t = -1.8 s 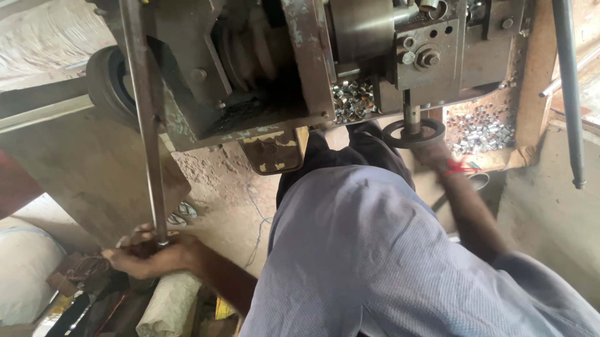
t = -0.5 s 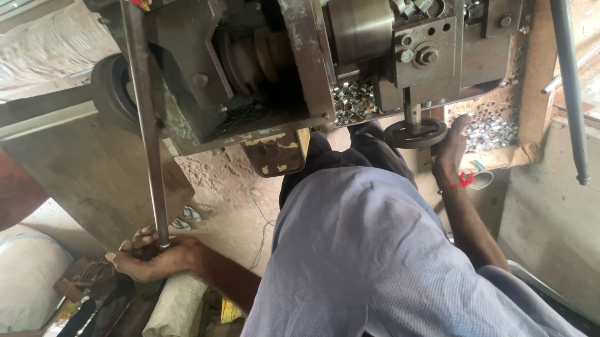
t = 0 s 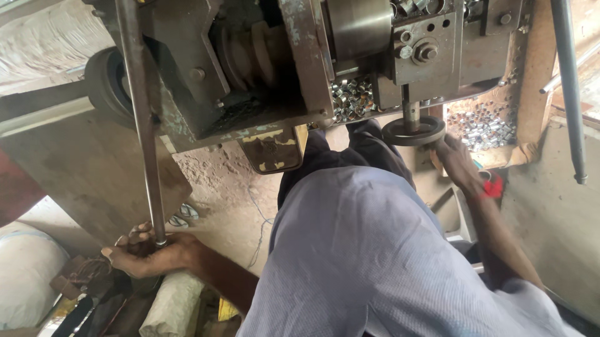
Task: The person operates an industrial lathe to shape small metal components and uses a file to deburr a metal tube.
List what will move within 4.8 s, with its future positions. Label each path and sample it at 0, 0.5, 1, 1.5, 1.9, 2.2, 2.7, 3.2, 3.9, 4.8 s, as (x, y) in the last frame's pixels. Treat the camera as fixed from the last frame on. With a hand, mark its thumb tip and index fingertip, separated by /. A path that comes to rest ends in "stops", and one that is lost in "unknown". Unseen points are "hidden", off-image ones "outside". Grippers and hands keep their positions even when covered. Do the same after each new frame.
left hand: (104, 255)/(122, 244) (106, 258)/(122, 245) (106, 257)/(123, 246) (106, 256)/(126, 244) (107, 257)/(125, 246) (103, 256)/(122, 245) (108, 257)/(130, 246) (102, 256)/(123, 244) (105, 257)/(124, 245) (118, 256)/(130, 243)
right hand: (423, 146)/(414, 146) (391, 138)/(392, 138) (400, 146)/(394, 147) (466, 117)/(429, 129) (422, 130)/(412, 132) (411, 137)/(412, 135) (396, 137)/(396, 135) (390, 148)/(391, 141) (463, 115)/(429, 131) (396, 135)/(402, 130)

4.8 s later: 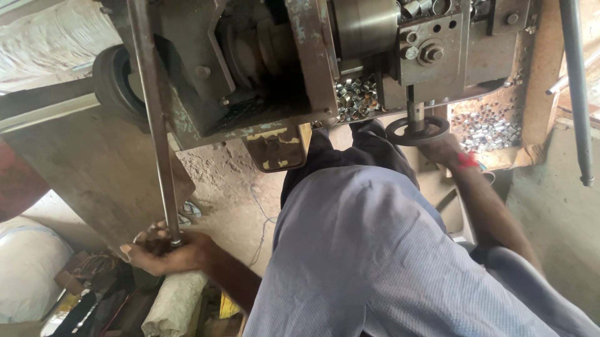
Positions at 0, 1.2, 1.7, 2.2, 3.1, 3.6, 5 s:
right hand: (402, 134)/(408, 130) (472, 118)/(435, 129) (397, 140)/(399, 143) (404, 139)/(403, 133) (455, 126)/(431, 139) (475, 116)/(438, 133) (422, 139)/(419, 131)

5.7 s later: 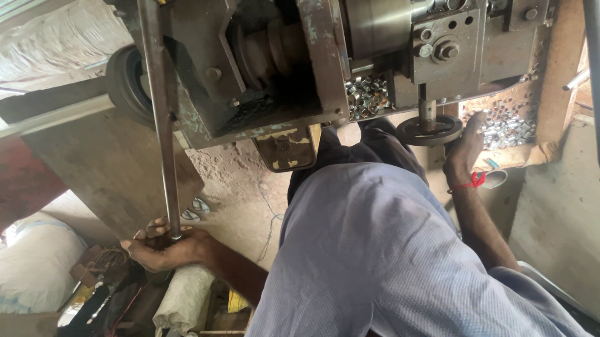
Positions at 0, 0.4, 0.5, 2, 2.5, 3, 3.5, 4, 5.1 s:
right hand: (486, 116)/(454, 138) (433, 131)/(423, 149) (409, 135)/(407, 146) (469, 120)/(439, 126) (482, 111)/(452, 136) (409, 130)/(409, 135) (418, 131)/(415, 129) (423, 133)/(418, 125) (425, 132)/(422, 136)

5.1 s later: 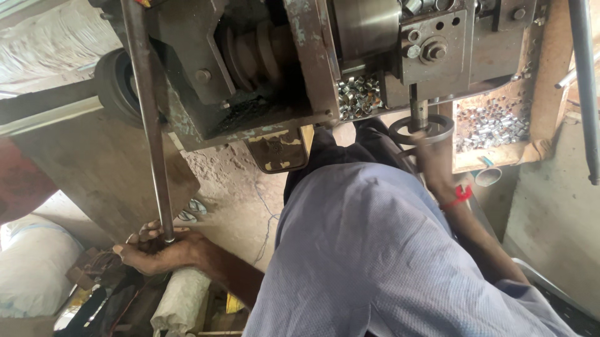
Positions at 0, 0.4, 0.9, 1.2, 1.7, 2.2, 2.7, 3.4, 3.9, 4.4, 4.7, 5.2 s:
right hand: (419, 131)/(417, 135) (427, 149)/(417, 148) (395, 139)/(397, 132) (418, 133)/(413, 128) (473, 114)/(437, 122) (470, 113)/(440, 135) (425, 138)/(422, 137) (412, 148)/(412, 137) (439, 130)/(424, 127) (474, 114)/(434, 128) (400, 137)/(405, 134) (396, 145)/(389, 139)

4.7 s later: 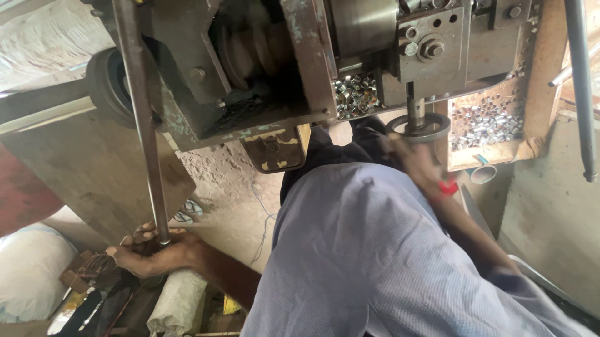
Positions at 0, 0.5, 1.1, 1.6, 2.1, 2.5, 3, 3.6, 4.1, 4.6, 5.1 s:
long steel lever with knob: (144, 122) (142, 121) (140, 121) (142, 121) (141, 121) (140, 120) (144, 119) (139, 117) (141, 120) (143, 118) (133, 111)
right hand: (399, 134)/(404, 131) (395, 141)/(387, 136) (421, 129)/(416, 122) (469, 113)/(434, 118) (470, 111)/(437, 129) (408, 131)/(401, 128) (411, 130)/(404, 121) (400, 136)/(395, 134) (473, 113)/(434, 125) (423, 129)/(413, 133) (395, 140)/(393, 141)

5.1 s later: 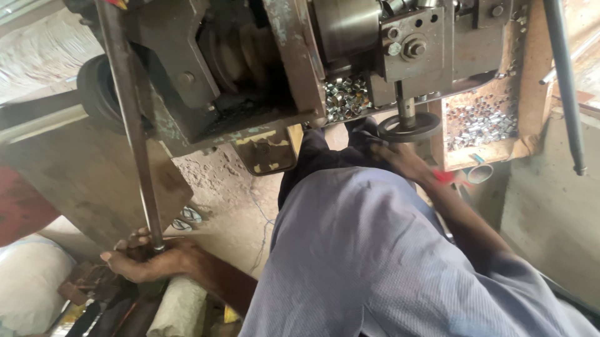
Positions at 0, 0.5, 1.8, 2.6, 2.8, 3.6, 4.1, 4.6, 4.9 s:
black lathe handwheel: (410, 127) (396, 125) hidden hidden (415, 162) stops
long steel lever with knob: (133, 124) (133, 124) (278, 120) (223, 267) stops
short metal tube ring: hidden hidden (549, 128) (377, 134) (372, 165) (373, 177) (371, 172) (350, 161) (345, 141)
red-handled file: hidden hidden (468, 109) (468, 109) (468, 109) (468, 109) (453, 32) (447, 18) (457, 31)
left hand: (105, 256)/(121, 247) (122, 248)/(139, 242) (257, 146)/(263, 149) (350, 195)/(323, 163) (379, 208)/(344, 189) (373, 189)/(369, 167) (369, 186)/(366, 163) (346, 179)/(338, 148) (333, 160)/(339, 126)
right hand: (390, 146)/(388, 148) (379, 136)/(378, 124) (530, 131)/(521, 127) (381, 140)/(371, 133) (382, 170)/(375, 162) (428, 173)/(427, 167) (455, 50)/(467, 40) (438, 26)/(452, 7) (446, 29)/(459, 23)

